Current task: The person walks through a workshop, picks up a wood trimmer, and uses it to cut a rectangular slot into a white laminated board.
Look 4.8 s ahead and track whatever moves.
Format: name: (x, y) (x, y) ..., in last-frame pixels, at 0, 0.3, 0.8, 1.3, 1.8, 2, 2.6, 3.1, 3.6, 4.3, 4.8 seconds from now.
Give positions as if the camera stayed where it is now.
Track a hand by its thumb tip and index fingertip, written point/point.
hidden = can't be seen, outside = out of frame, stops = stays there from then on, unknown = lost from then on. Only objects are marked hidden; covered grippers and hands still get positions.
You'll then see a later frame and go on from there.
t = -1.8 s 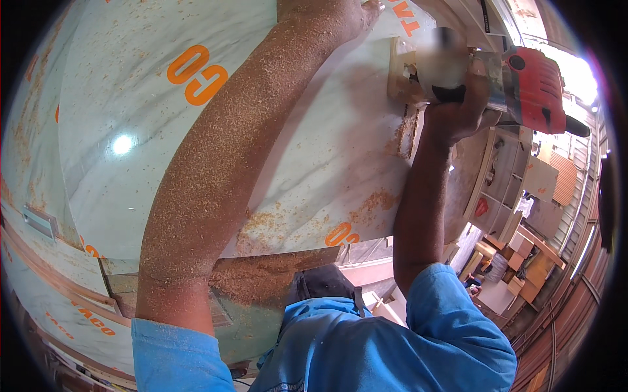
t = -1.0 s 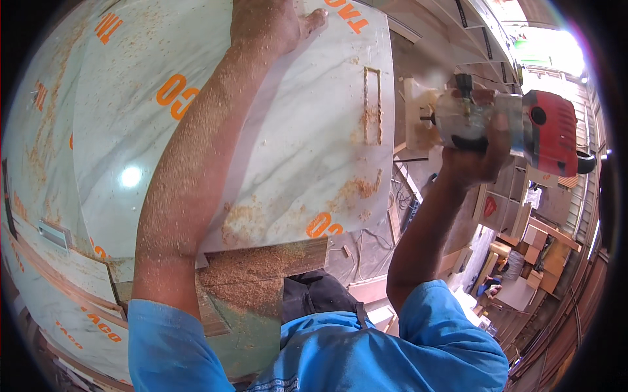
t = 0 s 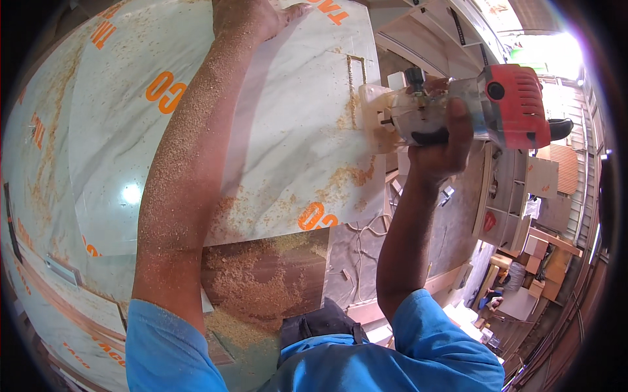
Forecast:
red and silver wood trimmer: (468, 111) (446, 108) (442, 111) (437, 105) (436, 104) (433, 103) (432, 102) (432, 103) (430, 102) (429, 105) (423, 102)
left hand: (308, 6)/outside (297, 6)/outside (299, 5)/outside (295, 4)/outside (299, 6)/outside (300, 5)/outside (298, 3)/outside (301, 4)/outside stops
right hand: (441, 106)/(445, 85) (426, 101)/(434, 83) (416, 105)/(438, 83) (410, 102)/(427, 78) (409, 100)/(423, 79) (406, 100)/(422, 76) (409, 101)/(416, 75) (410, 101)/(419, 77) (399, 97)/(431, 71) (391, 102)/(433, 75) (387, 97)/(425, 75)

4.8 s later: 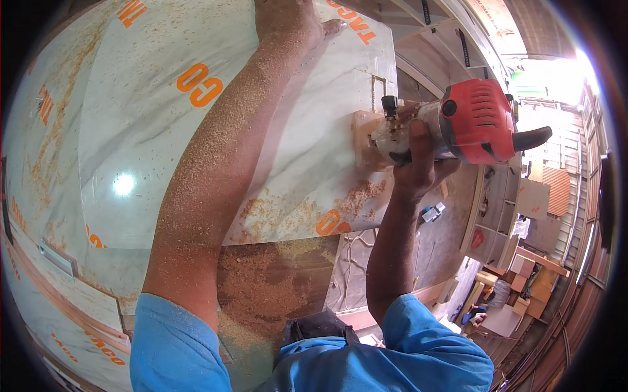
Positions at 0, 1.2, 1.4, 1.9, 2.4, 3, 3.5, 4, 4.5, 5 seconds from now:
red and silver wood trimmer: (442, 129) (444, 130) (446, 131) (449, 134) (451, 134) (449, 135) stops
right hand: (412, 121)/(445, 104) (422, 123)/(434, 104) (423, 123)/(437, 107) (426, 128)/(439, 109) (426, 130)/(444, 111) (429, 129)/(446, 109) (429, 130)/(448, 109) (430, 137)/(440, 113) (427, 131)/(439, 115) (426, 132)/(440, 111)

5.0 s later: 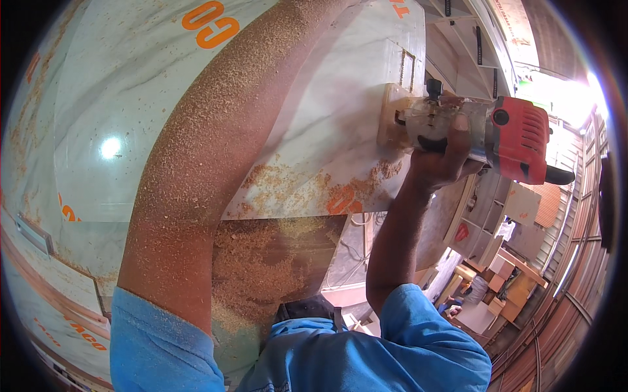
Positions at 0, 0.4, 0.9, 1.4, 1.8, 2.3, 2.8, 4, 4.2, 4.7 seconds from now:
red and silver wood trimmer: (477, 129) (477, 129) (476, 127) (475, 124) (509, 142) (518, 132) (485, 93) (476, 83) stops
right hand: (459, 120)/(473, 102) (458, 118)/(472, 102) (456, 116)/(473, 100) (457, 117)/(467, 95) (499, 134)/(505, 115) (512, 126)/(515, 105) (466, 76)/(476, 68) (453, 63)/(469, 61) stops

